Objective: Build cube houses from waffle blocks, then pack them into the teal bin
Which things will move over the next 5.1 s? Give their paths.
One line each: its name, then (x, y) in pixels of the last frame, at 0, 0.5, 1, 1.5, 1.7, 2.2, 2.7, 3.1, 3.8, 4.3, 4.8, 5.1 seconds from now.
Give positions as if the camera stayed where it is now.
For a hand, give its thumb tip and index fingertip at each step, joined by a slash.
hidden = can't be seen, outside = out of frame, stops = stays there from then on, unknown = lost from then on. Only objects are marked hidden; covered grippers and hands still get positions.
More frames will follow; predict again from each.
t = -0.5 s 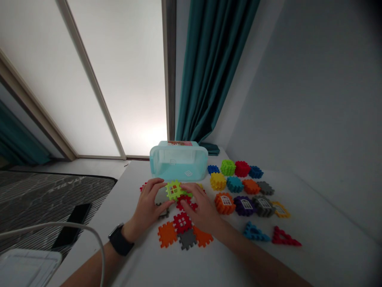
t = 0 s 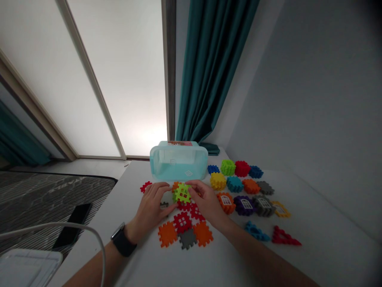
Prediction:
left hand: (175, 203)/(172, 192) (176, 207)/(176, 189) (172, 201)/(171, 186) (172, 202)/(172, 186) (172, 202)/(172, 186) (172, 202)/(172, 186) (173, 203)/(173, 188) (172, 198)/(173, 199) (174, 199)/(170, 208) (174, 202)/(174, 201) (174, 207)/(171, 190) (176, 209)/(173, 191)
right hand: (188, 189)/(184, 186) (186, 194)/(181, 189) (187, 200)/(181, 197) (186, 202)/(181, 197) (186, 201)/(182, 197) (187, 200)/(182, 196) (188, 201)/(182, 200) (189, 195)/(184, 194) (185, 191)/(185, 195) (190, 205)/(183, 205) (183, 208)/(181, 197) (184, 207)/(181, 200)

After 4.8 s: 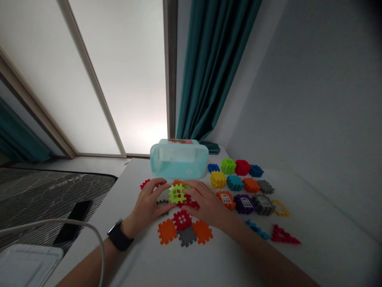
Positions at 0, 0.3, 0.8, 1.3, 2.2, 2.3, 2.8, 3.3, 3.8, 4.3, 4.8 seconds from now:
lime green window waffle block: (177, 194) (179, 196) (193, 190) (232, 176) (231, 159) stops
left hand: (174, 204)/(171, 188) (176, 207)/(173, 189) (180, 193)/(183, 185) (202, 195)/(204, 187) (200, 197)/(204, 191) (200, 197)/(205, 190) (199, 197)/(204, 190) (199, 197)/(204, 190) (200, 197)/(204, 191) (201, 196)/(205, 191) (194, 194)/(198, 188)
right hand: (183, 206)/(181, 195) (184, 205)/(182, 198) (197, 199)/(193, 190) (236, 183)/(233, 177) (234, 165)/(232, 160) (234, 165)/(232, 160) (234, 165)/(231, 160) (234, 166)/(231, 161) (236, 167)/(233, 162) (230, 177)/(224, 172) (217, 180)/(211, 174)

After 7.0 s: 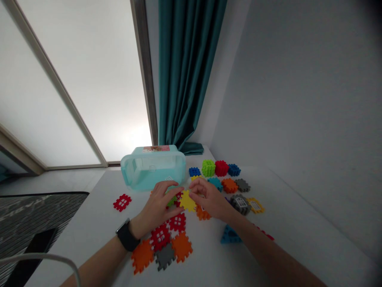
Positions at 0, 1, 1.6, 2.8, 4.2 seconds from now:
yellow solid waffle block: (188, 201) (181, 191) stops
left hand: (181, 208)/(183, 190) (179, 201)/(175, 185) (178, 200)/(176, 184) (178, 191)/(178, 200) (182, 204)/(178, 188)
right hand: (188, 195)/(190, 191) (191, 199)/(188, 196) (190, 203)/(187, 193) (190, 192)/(188, 193) (193, 201)/(187, 193)

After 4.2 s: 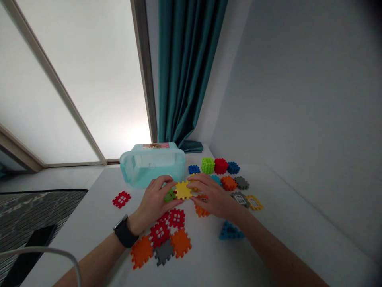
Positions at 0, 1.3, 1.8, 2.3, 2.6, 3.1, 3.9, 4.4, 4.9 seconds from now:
yellow solid waffle block: (183, 190) (200, 177) (200, 178) (194, 179) stops
red window waffle block: (163, 217) (163, 217) (163, 217) (163, 217) (163, 217) (163, 217) (160, 204) (175, 194) (180, 187)
left hand: (181, 201)/(178, 186) (176, 195)/(178, 184) (175, 196)/(179, 185) (174, 198)/(176, 195) (162, 197)/(166, 193) (154, 213)/(156, 206) (159, 202)/(156, 203) (172, 189)/(168, 187) (175, 197)/(175, 180)
right hand: (192, 198)/(187, 190) (206, 181)/(206, 179) (206, 182)/(206, 180) (202, 182)/(199, 180) (194, 190)/(190, 188) (181, 204)/(176, 204) (178, 208)/(173, 211) (182, 192)/(179, 186) (187, 187)/(184, 180)

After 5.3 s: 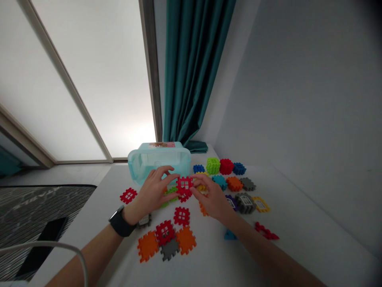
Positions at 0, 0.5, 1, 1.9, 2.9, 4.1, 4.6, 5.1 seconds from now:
red window waffle block: (185, 186) (184, 185) (189, 186) (184, 186) (186, 190) (196, 186) (225, 164) (229, 160)
left hand: (178, 193)/(179, 178) (179, 194)/(180, 178) (183, 197)/(183, 177) (179, 195)/(180, 181) (182, 199)/(182, 182) (193, 197)/(191, 180) (202, 191)/(207, 183) (199, 191)/(206, 183)
right hand: (192, 187)/(189, 179) (197, 194)/(188, 191) (193, 185)/(189, 177) (193, 195)/(190, 189) (191, 199)/(188, 189) (202, 193)/(196, 187) (228, 170)/(224, 164) (234, 163)/(229, 160)

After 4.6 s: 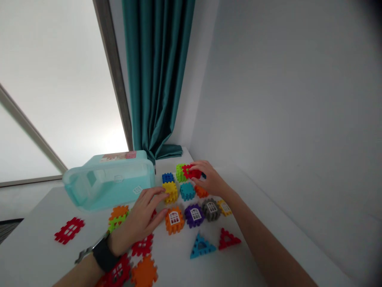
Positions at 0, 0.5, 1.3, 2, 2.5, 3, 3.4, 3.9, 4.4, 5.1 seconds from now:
red window waffle block: (190, 171) (196, 165) stops
lime green window waffle block: (118, 222) (118, 222) (118, 222) (118, 222) (118, 222) (118, 222) (116, 230) (117, 226) (137, 217) (136, 214)
left hand: (164, 209)/(170, 197) (162, 208)/(169, 197) (161, 208)/(169, 198) (161, 209)/(169, 199) (164, 208)/(169, 202) (131, 220)/(137, 214) (115, 240)/(123, 221) (120, 237)/(120, 217) (134, 214)/(134, 210) (131, 213)/(135, 205)
right hand: (193, 178)/(189, 172) (201, 168)/(197, 165) (201, 171)/(196, 165) (201, 172)/(196, 166) (199, 171)/(193, 165) (179, 187)/(172, 182) (147, 209)/(138, 205) (134, 221)/(132, 204) (147, 205)/(143, 205) (144, 207)/(144, 200)

